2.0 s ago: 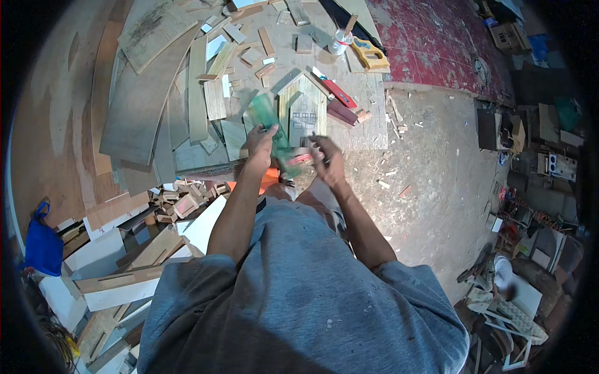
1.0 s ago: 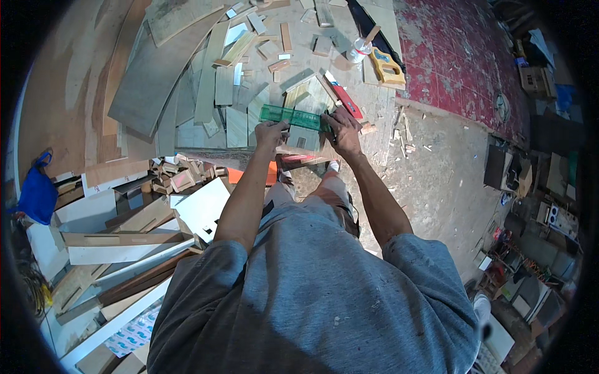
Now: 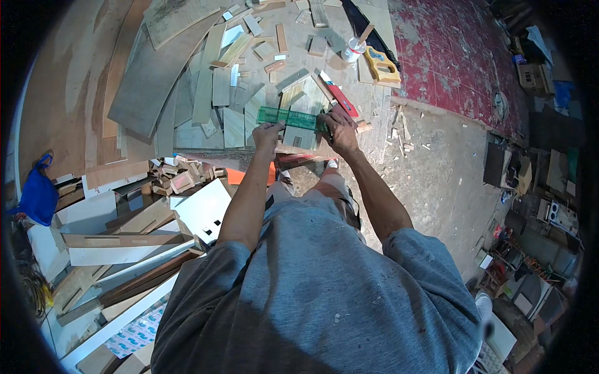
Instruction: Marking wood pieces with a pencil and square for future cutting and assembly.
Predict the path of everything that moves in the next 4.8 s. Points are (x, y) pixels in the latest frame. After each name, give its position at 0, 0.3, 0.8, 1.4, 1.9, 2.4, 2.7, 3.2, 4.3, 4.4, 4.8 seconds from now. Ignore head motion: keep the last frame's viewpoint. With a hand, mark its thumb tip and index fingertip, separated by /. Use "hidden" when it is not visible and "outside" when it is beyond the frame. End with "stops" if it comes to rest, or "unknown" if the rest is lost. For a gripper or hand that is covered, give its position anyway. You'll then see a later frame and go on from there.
green transparent ruler: (291, 119) (291, 118) (292, 119) (295, 116) (295, 116) (294, 117) (295, 116) (310, 120) stops
black pen: (328, 131) (328, 131) (327, 133) (327, 130) (328, 131) (327, 130) (327, 131) (325, 140) (304, 132) (308, 135) (315, 136)
left hand: (284, 120)/(281, 126) (284, 121)/(281, 127) (285, 124)/(292, 120) (286, 122)/(291, 122) (288, 122)/(288, 122) (287, 123)/(287, 123) (287, 123)/(292, 122) stops
right hand: (321, 133)/(321, 115) (321, 133)/(322, 116) (321, 132)/(321, 116) (321, 131)/(321, 116) (323, 133)/(321, 115) (323, 133)/(321, 115) (323, 133)/(322, 115) (315, 135)/(316, 131) (298, 134)/(300, 128) (299, 135)/(302, 128) (306, 135)/(307, 131)

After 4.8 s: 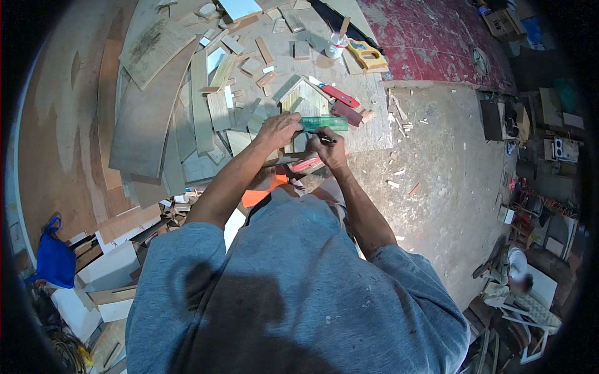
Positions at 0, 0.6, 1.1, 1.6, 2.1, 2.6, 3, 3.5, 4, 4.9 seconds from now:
green transparent ruler: (314, 123) (314, 123) (313, 124) (314, 123) (314, 124) (314, 123) (315, 124) (314, 124) (306, 124) (387, 146)
black pen: (323, 137) (313, 136) (344, 141) (325, 141) (324, 140) (329, 141) (326, 140) (325, 140) (338, 135) (400, 173)
left hand: (287, 133)/(300, 129) (286, 133)/(296, 131) (291, 131)/(300, 130) (287, 131)/(302, 129) (288, 134)/(301, 129) (288, 133)/(302, 129) (293, 132)/(300, 130) (287, 133)/(301, 130) (286, 132)/(301, 129) (307, 152)/(308, 148)
right hand: (313, 138)/(314, 134) (307, 139)/(307, 133) (330, 137)/(330, 134) (316, 138)/(316, 134) (316, 137)/(317, 135) (321, 136)/(322, 135) (317, 137)/(317, 135) (318, 136)/(318, 134) (334, 129)/(331, 117) (385, 174)/(398, 159)

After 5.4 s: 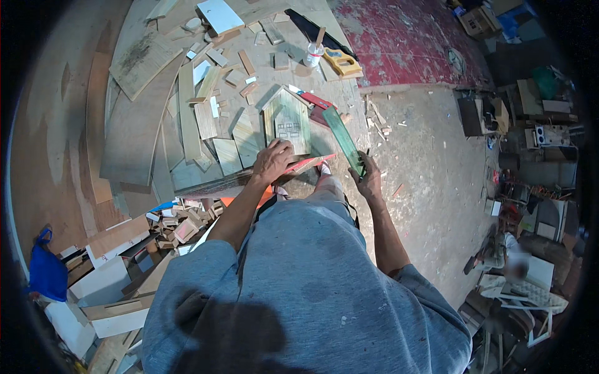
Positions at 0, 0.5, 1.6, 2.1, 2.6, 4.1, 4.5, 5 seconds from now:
green transparent ruler: (343, 141) (308, 118) (255, 135) (256, 131) (257, 128) (194, 113) stops
black pen: (365, 161) (328, 140) (319, 130) (342, 146) (340, 170) (365, 213) (364, 202) (357, 202)
small black pen cap: hidden hidden hidden hidden hidden hidden (218, 50) (256, 113)
left hand: (289, 157)/(291, 150) (278, 137)/(275, 135) (292, 162)/(280, 136) (288, 160)/(273, 140) (259, 156)/(251, 155) (225, 57)/(226, 53) (230, 49)/(222, 36) (264, 113)/(261, 100)
right hand: (350, 169)/(360, 151) (314, 145)/(324, 122) (307, 128)/(305, 131) (331, 143)/(326, 139) (331, 167)/(327, 163) (359, 204)/(359, 200) (357, 196)/(356, 192) (349, 195)/(347, 191)

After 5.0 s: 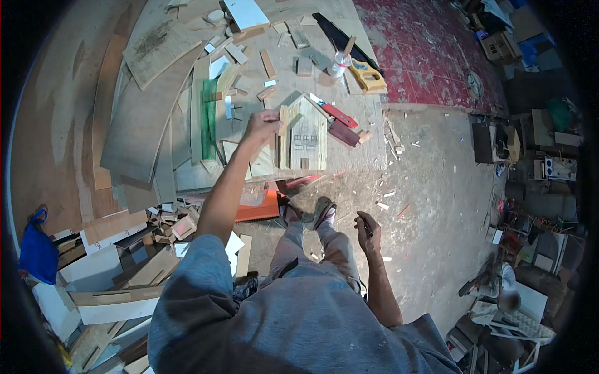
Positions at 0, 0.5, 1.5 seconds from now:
black pen: (366, 225) (364, 229) (337, 153)
small black pen cap: (272, 121) (278, 150) (287, 140)
left hand: (281, 122)/(279, 108) (288, 152)/(286, 149) (295, 142)/(290, 140)
right hand: (359, 218)/(358, 213) (357, 220)/(355, 215) (326, 152)/(324, 151)

